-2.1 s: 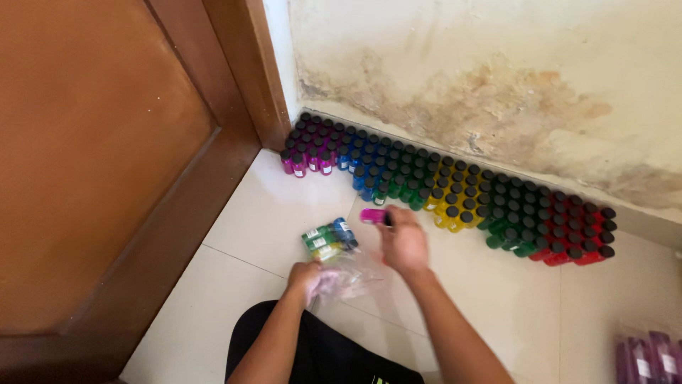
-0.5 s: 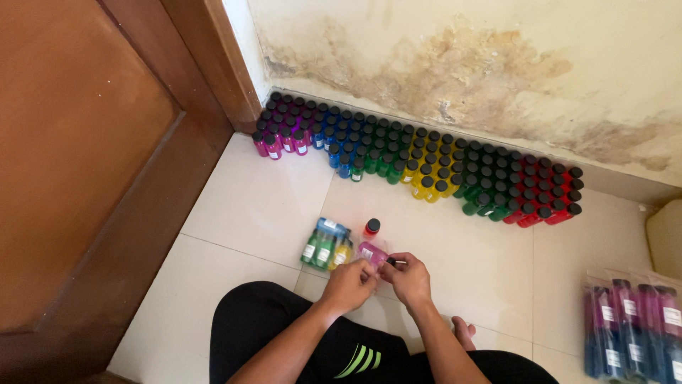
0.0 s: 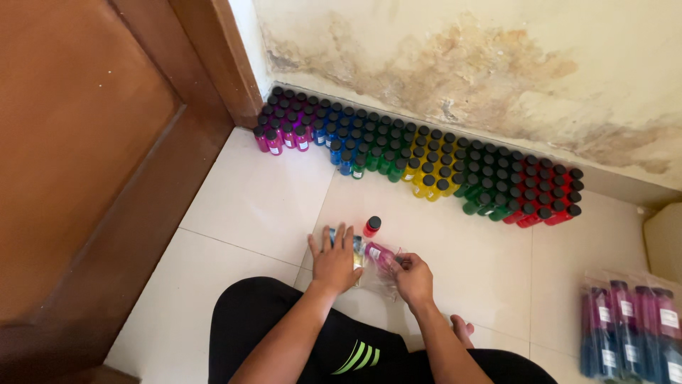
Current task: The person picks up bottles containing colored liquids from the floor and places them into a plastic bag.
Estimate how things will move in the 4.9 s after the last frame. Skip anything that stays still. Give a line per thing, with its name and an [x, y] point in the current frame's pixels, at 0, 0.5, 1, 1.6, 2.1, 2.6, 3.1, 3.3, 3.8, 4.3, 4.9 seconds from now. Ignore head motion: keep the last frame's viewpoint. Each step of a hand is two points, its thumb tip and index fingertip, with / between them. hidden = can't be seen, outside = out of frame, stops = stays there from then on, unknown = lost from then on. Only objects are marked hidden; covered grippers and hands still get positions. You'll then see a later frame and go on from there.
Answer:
pink bottle with black cap: [380, 255] [375, 261] [373, 258] [368, 254] [364, 249] [369, 252] [366, 265] [364, 266] [359, 266] stops
clear zip bag of colored bottles: [364, 265] [357, 283] [356, 279] [353, 279] [352, 275] [358, 283] [375, 293] stops
left hand: [361, 277]/[352, 237] [362, 267]/[344, 258] [364, 249]/[368, 249] [374, 249]/[375, 246] [376, 240]/[376, 235] [353, 267]/[344, 272] [374, 250]/[378, 240] [372, 249]/[382, 238] [371, 241]/[368, 241] [365, 238]/[360, 239] [365, 252]/[364, 248]
right hand: [389, 269]/[396, 263] [384, 265]/[386, 258] [387, 259]/[387, 259] [381, 257]/[378, 255] [379, 255]/[378, 247] [382, 250]/[381, 239] [375, 259]/[372, 247] [373, 257]/[372, 247] [369, 245]/[360, 249] [363, 244]/[360, 262] [367, 243]/[363, 256]

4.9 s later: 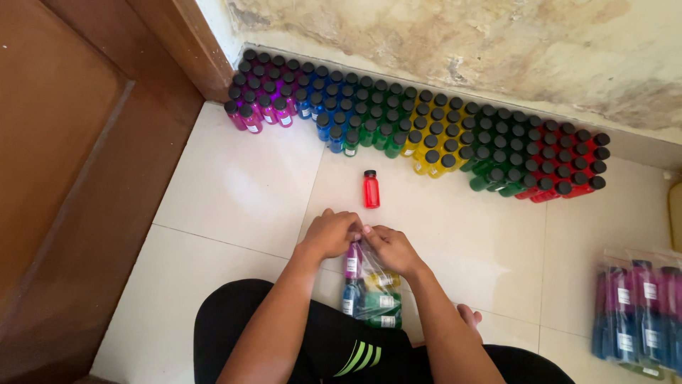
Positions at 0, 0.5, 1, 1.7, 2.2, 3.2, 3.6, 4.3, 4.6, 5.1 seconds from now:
clear zip bag of colored bottles: [373, 287] [372, 287] [374, 282] [378, 282] [374, 280] [379, 279] [382, 276] stops
red bottle with black cap: [371, 189] [371, 189] [371, 189] [385, 192] [413, 224] [585, 214] [567, 207] stops
left hand: [362, 242]/[361, 237] [362, 237]/[362, 237] [361, 244]/[365, 237] [373, 240]/[372, 237] [377, 239]/[375, 235] [371, 235]/[367, 233] stops
right hand: [364, 234]/[360, 246] [372, 245]/[372, 241] [390, 235]/[387, 221] [377, 193]/[381, 187] [423, 224]/[415, 207] [578, 210]/[596, 198] [569, 210]/[590, 200] [555, 204]/[569, 184] [561, 204]/[567, 190] [544, 205]/[553, 189]

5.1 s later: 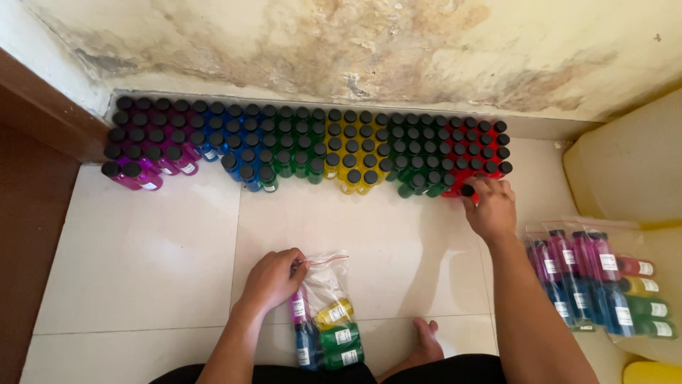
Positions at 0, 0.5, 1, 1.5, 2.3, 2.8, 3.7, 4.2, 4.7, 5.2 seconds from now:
clear zip bag of colored bottles: [327, 315] [328, 315] [322, 319] [321, 323] [325, 325] [322, 325] [324, 324] [327, 324] [327, 328] [328, 330]
red bottle with black cap: [457, 192] [456, 207] [339, 232] [333, 282] [337, 295] [336, 296] [344, 294] [346, 298] [348, 303] [347, 308]
left hand: [308, 274]/[305, 274] [306, 273]/[306, 272] [308, 268]/[309, 267] [307, 277]/[308, 275] [305, 271]/[304, 274] [303, 272]/[304, 273] [313, 273]/[304, 272] [315, 275]/[308, 272] [313, 279]/[309, 274] [320, 285]/[317, 282]
right hand: [462, 201]/[466, 185] [465, 220]/[466, 204] [349, 240]/[345, 219] [326, 281]/[311, 279] [328, 283]/[328, 289] [325, 269]/[320, 283] [333, 292]/[330, 289] [337, 293]/[336, 290] [335, 290]/[337, 288] [344, 293]/[339, 299]

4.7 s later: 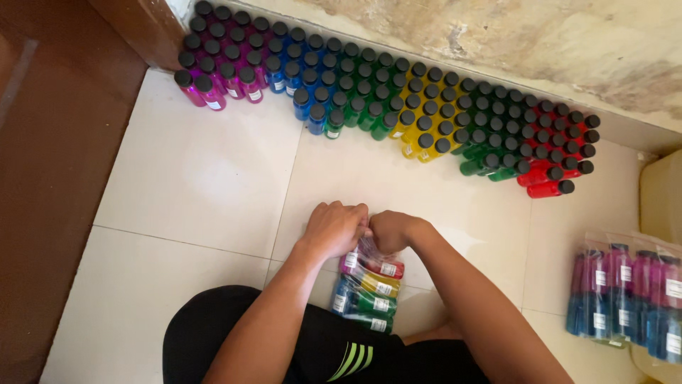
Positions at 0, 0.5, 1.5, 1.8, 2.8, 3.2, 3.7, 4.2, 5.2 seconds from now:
pink bottle with black cap: [350, 259] [353, 259] [353, 259] [355, 261] [401, 313] [395, 321] [386, 314] [387, 305] hidden
clear zip bag of colored bottles: [368, 285] [369, 287] [373, 283] [375, 282] [423, 321] [418, 329] [413, 326] [413, 318] [422, 314]
red bottle with black cap: [385, 267] [387, 271] [385, 268] [387, 269] [438, 317] [431, 327] [427, 323] [425, 314] [437, 308]
left hand: [366, 237]/[363, 230] [372, 244]/[369, 241] [367, 230]/[363, 231] [371, 234]/[366, 235] [408, 316]/[406, 308] [399, 333]/[394, 325] [386, 305]/[390, 297] [392, 301]/[388, 296] [452, 314]/[453, 295]
right hand: [381, 251]/[381, 250] [390, 257]/[383, 261] [394, 242]/[391, 237] [409, 256]/[412, 253] [463, 309]/[459, 300] [459, 317]/[456, 311] [456, 318]/[455, 319] [458, 304]/[461, 300] [455, 296]/[465, 297]

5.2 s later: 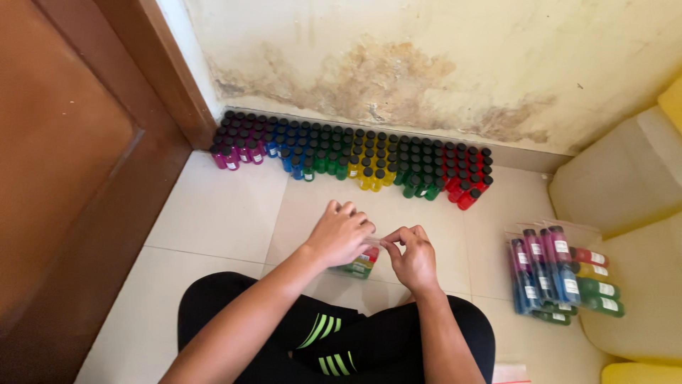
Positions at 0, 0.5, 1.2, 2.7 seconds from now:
left hand: [372, 249]/[372, 236] [372, 247]/[367, 240] [353, 254]/[360, 245] [354, 255]/[362, 245]
right hand: [384, 251]/[389, 248] [383, 251]/[384, 244] [377, 255]/[377, 255] [377, 260]/[376, 258]

